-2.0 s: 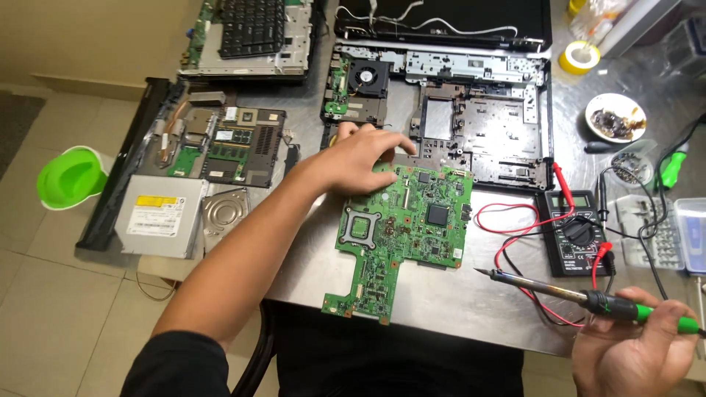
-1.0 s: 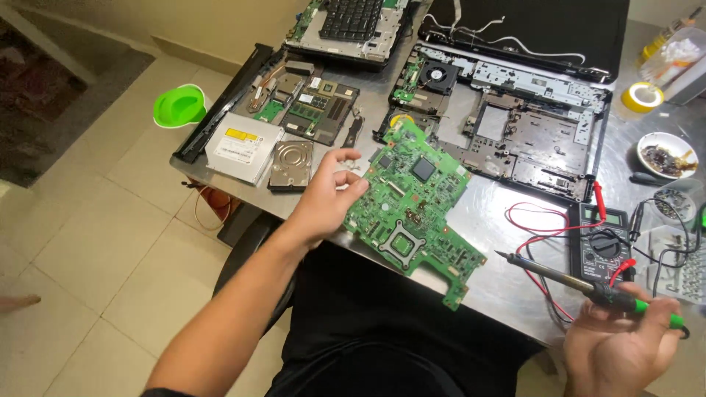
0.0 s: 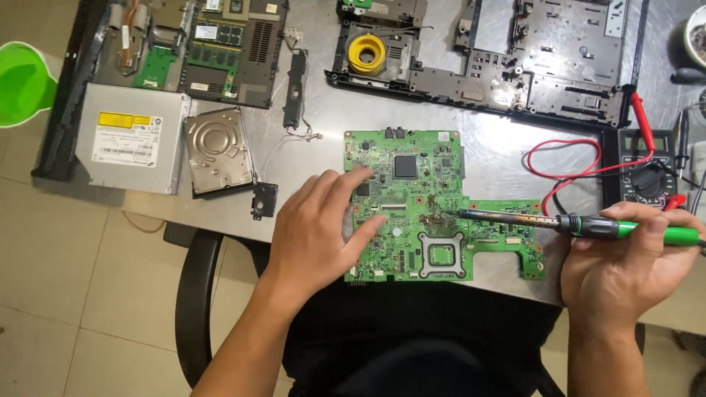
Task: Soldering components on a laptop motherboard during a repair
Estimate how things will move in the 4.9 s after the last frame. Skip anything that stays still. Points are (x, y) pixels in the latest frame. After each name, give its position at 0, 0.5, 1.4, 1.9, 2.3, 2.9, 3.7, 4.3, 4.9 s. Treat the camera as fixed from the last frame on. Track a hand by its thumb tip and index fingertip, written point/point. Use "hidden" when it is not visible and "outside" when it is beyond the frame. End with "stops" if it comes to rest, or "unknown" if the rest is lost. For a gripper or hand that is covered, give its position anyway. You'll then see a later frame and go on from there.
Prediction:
green and black soldering iron: (574, 225) (564, 233) (557, 228) (559, 236) (560, 232) (562, 230) (558, 230) stops
left hand: (381, 215)/(368, 174) (417, 231)/(416, 187) (415, 236)/(413, 191) (417, 236)/(419, 176) (414, 245)/(411, 149) (414, 244)/(405, 150) (416, 245)/(403, 159) stops
right hand: (663, 218)/(666, 222) (657, 217)/(623, 226) (639, 206)/(609, 220) (652, 218)/(612, 231) (648, 218)/(616, 225) (652, 215)/(616, 221) (652, 211)/(613, 219) (653, 217)/(616, 222) (646, 211)/(611, 222)

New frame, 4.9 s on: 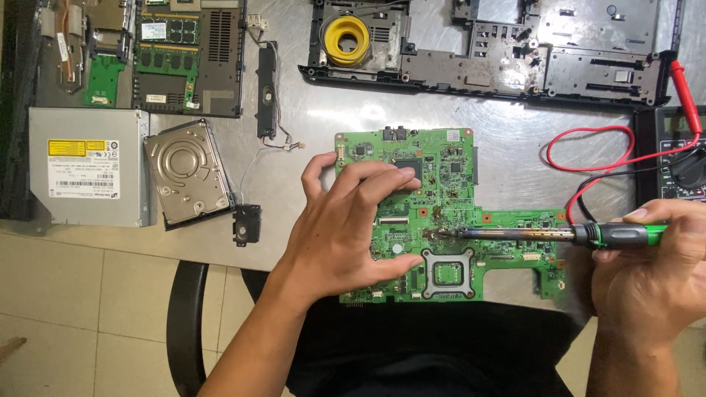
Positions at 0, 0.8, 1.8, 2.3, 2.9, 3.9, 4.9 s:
right hand: (696, 215)/(648, 223) (700, 219)/(650, 224) outside/(648, 229) (701, 220)/(647, 228) (700, 212)/(650, 222) (693, 187)/(654, 208) (698, 188)/(690, 194)

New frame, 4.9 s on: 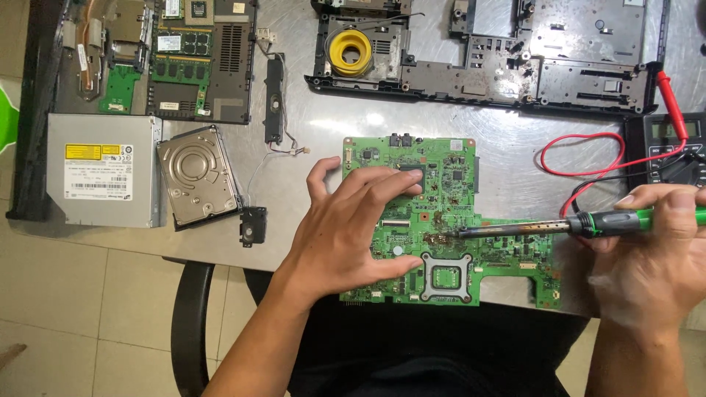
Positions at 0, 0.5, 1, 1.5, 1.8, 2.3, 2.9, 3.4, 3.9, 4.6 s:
green and black soldering iron: (578, 225) (578, 225) (581, 227) (578, 225) (578, 224) (577, 228) (579, 231) (578, 231) (580, 236) (579, 242)
right hand: (683, 190)/(677, 196) (687, 193)/(645, 209) (689, 195)/(644, 211) (683, 192)/(650, 210) (687, 189)/(644, 210) (686, 195)/(642, 214) (689, 201)/(639, 213) (688, 204)/(643, 218) (700, 219)/(650, 222) (698, 230)/(650, 233)

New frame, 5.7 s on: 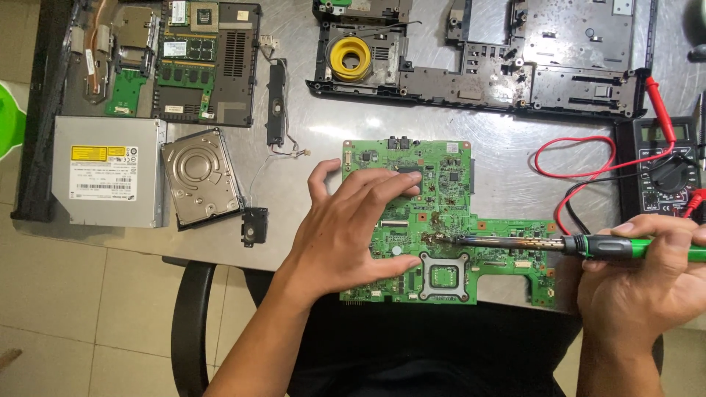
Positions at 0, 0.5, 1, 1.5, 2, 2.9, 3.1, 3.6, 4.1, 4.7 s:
green laptop motherboard: (430, 226) (432, 226) (432, 225) (431, 225) (431, 225) (432, 225) (431, 225) (433, 224) (433, 222) (437, 208)
left hand: (419, 267)/(411, 179) (419, 266)/(412, 177) (418, 267)/(412, 176) (419, 266)/(412, 177) (419, 266)/(413, 178) (418, 266)/(415, 178) (418, 265)/(415, 177) (420, 263)/(413, 175) (419, 256)/(414, 177) (420, 246)/(423, 179)
right hand: (686, 231)/(680, 229) (698, 237)/(653, 239) (695, 236)/(644, 240) (688, 239)/(679, 242) (685, 229)/(683, 233) (679, 223)/(687, 230) (675, 216)/(679, 233) (702, 235)/(649, 241) (698, 229)/(643, 235) (668, 238)/(634, 227)

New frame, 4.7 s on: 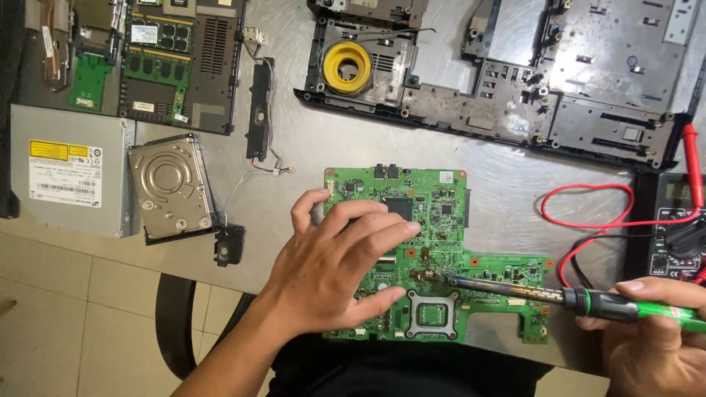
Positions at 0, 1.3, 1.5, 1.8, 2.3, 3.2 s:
right hand: (669, 321)/(634, 290) (671, 302)/(618, 313) (683, 308)/(629, 305) (687, 320)/(633, 304) (688, 330)/(640, 305) (684, 291)/(691, 294)

